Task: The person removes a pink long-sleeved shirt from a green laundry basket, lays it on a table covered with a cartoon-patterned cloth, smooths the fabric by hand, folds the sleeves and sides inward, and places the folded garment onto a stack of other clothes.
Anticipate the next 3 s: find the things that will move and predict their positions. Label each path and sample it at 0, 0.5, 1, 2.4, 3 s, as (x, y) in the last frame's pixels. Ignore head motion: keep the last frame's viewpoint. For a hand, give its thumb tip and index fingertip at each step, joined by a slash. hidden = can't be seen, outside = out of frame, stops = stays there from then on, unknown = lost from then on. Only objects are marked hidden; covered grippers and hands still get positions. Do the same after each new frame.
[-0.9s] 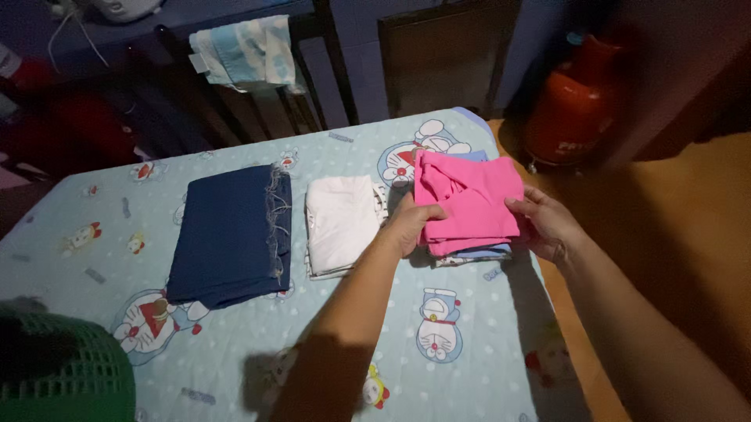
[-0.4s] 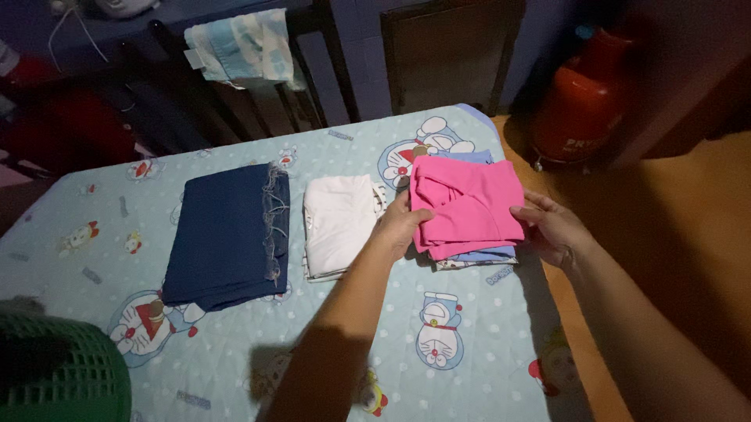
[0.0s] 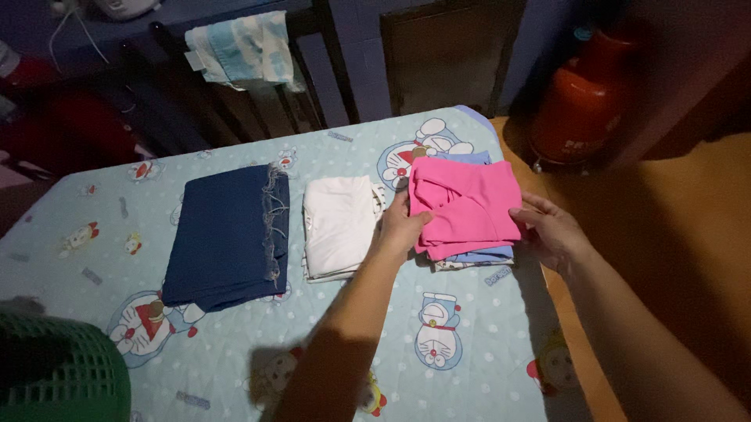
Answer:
folded pink long-sleeved shirt: (465, 205) (466, 208) (464, 207) (460, 210) (455, 224)
left hand: (431, 215)/(422, 192) (429, 217)/(405, 193) (473, 211)/(459, 178) (457, 229)/(456, 200) (423, 292)/(419, 272)
right hand: (517, 213)/(517, 201) (523, 218)/(526, 204) (475, 202)/(488, 172) (473, 225)/(480, 196) (443, 309)/(449, 271)

